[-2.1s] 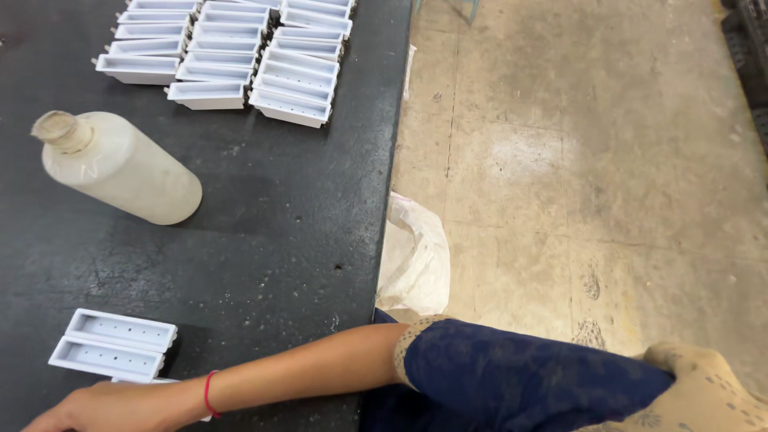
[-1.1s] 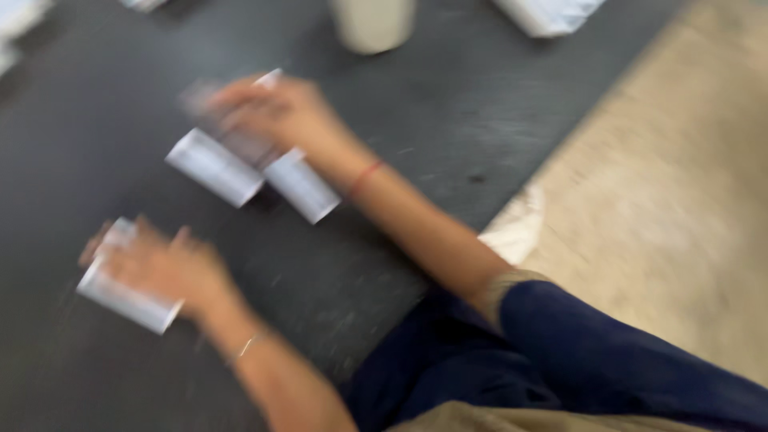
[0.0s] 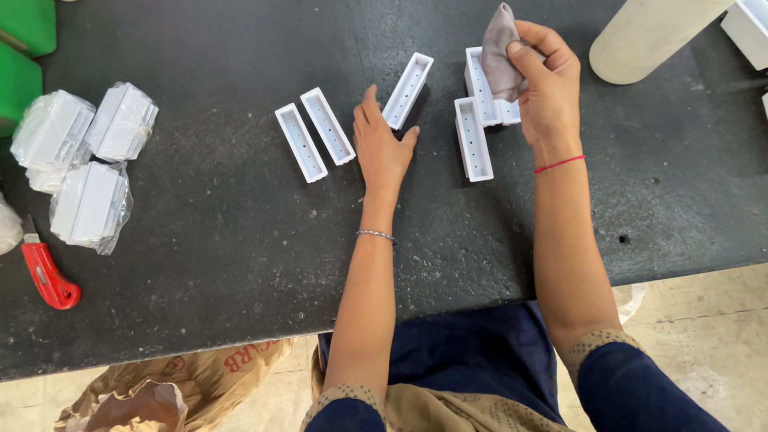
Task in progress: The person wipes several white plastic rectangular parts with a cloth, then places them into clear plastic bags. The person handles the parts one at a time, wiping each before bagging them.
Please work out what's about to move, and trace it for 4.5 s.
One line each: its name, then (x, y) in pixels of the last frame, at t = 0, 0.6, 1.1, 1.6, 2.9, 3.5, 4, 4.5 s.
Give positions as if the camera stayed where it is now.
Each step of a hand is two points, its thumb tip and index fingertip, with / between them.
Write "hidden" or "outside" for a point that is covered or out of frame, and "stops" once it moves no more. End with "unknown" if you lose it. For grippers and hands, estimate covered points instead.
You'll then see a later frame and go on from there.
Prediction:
grey wiping cloth: (500, 54) (498, 52) (484, 59) (397, 83) (386, 108) (421, 167) (418, 146) (372, 158)
white rectangular plastic part: (408, 90) (379, 122) (384, 126) (406, 140) (372, 123) (346, 119) (376, 103) (352, 116)
left hand: (412, 130)/(374, 93) (346, 91)/(371, 85) (355, 86)/(389, 91) (387, 87)/(401, 80) (343, 82)/(371, 79) (307, 82)/(341, 70) (352, 88)/(339, 69) (299, 98)/(281, 82)
right hand: (514, 45)/(510, 26) (512, 46)/(508, 27) (494, 52)/(489, 35) (414, 111)/(398, 93) (400, 129)/(381, 119) (427, 164)/(401, 155) (413, 144)/(407, 127) (380, 160)/(365, 137)

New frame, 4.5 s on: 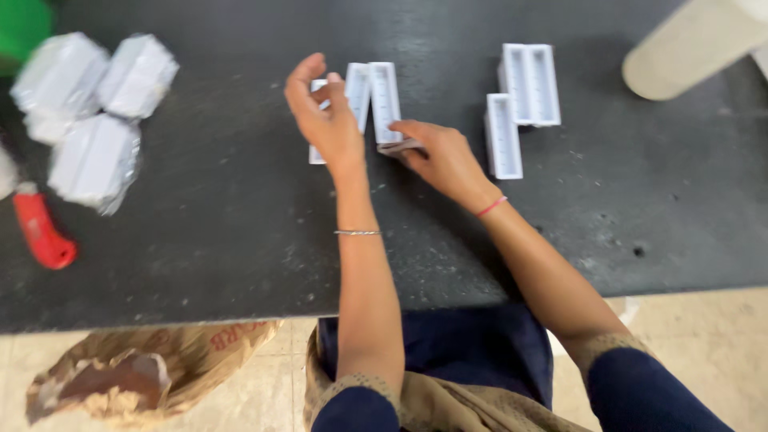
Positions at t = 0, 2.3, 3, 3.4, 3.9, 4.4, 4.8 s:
grey wiping cloth: (400, 149) hidden hidden hidden (430, 108) (450, 108) (464, 108)
white rectangular plastic part: (385, 103) (390, 79) stops
white rectangular plastic part: (504, 136) (407, 126) (409, 155) (418, 159) (352, 141) (405, 153) (323, 145)
left hand: (333, 79)/(317, 59) (416, 25)/(433, 38) (438, 27)/(441, 29) (455, 31)/(454, 24) (382, 17)/(400, 24) (439, 26)/(444, 12) (338, 35)/(362, 47)
right hand: (407, 151)/(396, 126) (462, 75)/(453, 63) (462, 76)/(452, 69) (465, 75)/(456, 71) (455, 105)/(444, 105) (463, 83)/(457, 80) (458, 99)/(456, 97)

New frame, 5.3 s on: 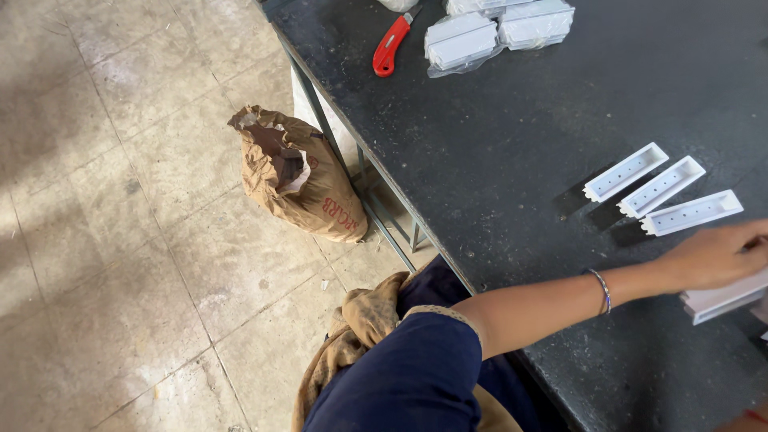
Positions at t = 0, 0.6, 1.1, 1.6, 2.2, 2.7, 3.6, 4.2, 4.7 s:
white rectangular plastic part: (727, 296) (713, 209) (715, 211) (715, 212) stops
left hand: outside (725, 146)/(728, 171) (726, 148)/(727, 173) (729, 146)/(731, 176) (730, 146)/(730, 176) (732, 146)/(733, 176) (728, 152)/(729, 180) (732, 150)/(734, 178) (736, 149)/(738, 177)
right hand: (738, 282)/(733, 274) (720, 289)/(707, 280) (736, 279)/(725, 274) (734, 283)/(726, 275) (733, 284)/(725, 277) (733, 286)/(727, 282) (732, 283)/(723, 277) stops

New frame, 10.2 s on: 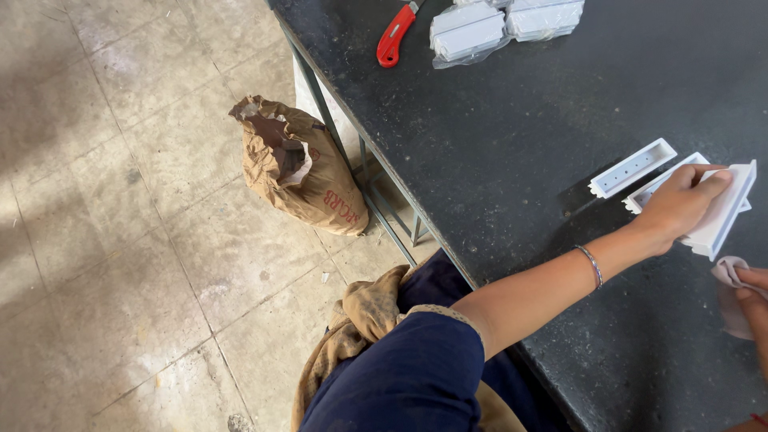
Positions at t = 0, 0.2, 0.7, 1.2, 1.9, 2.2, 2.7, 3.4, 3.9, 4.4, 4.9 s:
grey wiping cloth: (732, 293) (732, 293) (733, 294) (733, 294) (715, 299) (707, 309) (687, 293) (641, 262) outside outside outside
white rectangular plastic part: (721, 211) (724, 209) (727, 206) (730, 208) (708, 226) (695, 228) (713, 238) (694, 241) (716, 236) stops
white rectangular plastic part: hidden hidden hidden hidden outside outside outside outside outside outside (764, 329)
left hand: (750, 153)/(739, 162) (753, 154)/(750, 159) (748, 155)/(742, 176) (752, 153)/(738, 190) (724, 186)/(742, 195) (708, 184)/(711, 207) (699, 198)/(712, 193) (701, 186)/(700, 172) (742, 331)/outside (722, 365)/(740, 336) (701, 328)/(720, 298)
right hand: (734, 273)/(724, 270) (735, 276)/(726, 273) (735, 277)/(725, 270) (728, 275)/(721, 267) (727, 314)/(729, 293) (712, 318)/(709, 295) (679, 291)/(694, 273) (642, 275)/(658, 252) outside outside outside

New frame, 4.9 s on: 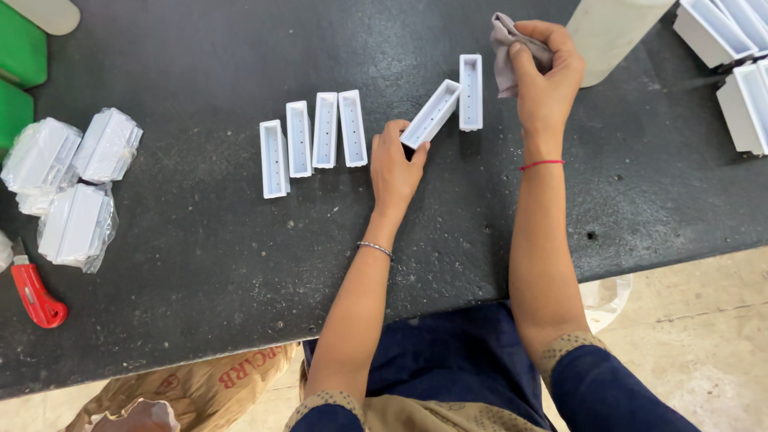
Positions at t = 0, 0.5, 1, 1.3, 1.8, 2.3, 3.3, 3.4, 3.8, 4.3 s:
grey wiping cloth: (511, 53) (427, 85) (359, 104) (362, 89) (378, 114) hidden hidden (384, 103) (352, 138) hidden
white rectangular plastic part: (430, 114) (372, 138) (374, 123) (372, 115) (345, 107) (405, 123) (393, 111) (350, 102) (315, 98) (393, 122)
left hand: (426, 144)/(407, 122) (346, 100)/(372, 106) (350, 75)/(358, 65) (345, 53)/(346, 42) (313, 56)/(327, 47) (381, 51)/(386, 43) (364, 53)/(367, 38) (317, 57)/(330, 46) (281, 64)/(296, 60) (372, 53)/(379, 41)
right hand: (518, 46)/(519, 30) (429, 76)/(426, 58) (368, 118)/(363, 111) (375, 118)/(368, 115) (385, 111)/(379, 109) (412, 95)/(404, 92) (409, 90)/(401, 92) (396, 101)/(388, 103) (366, 127)/(352, 131) unknown

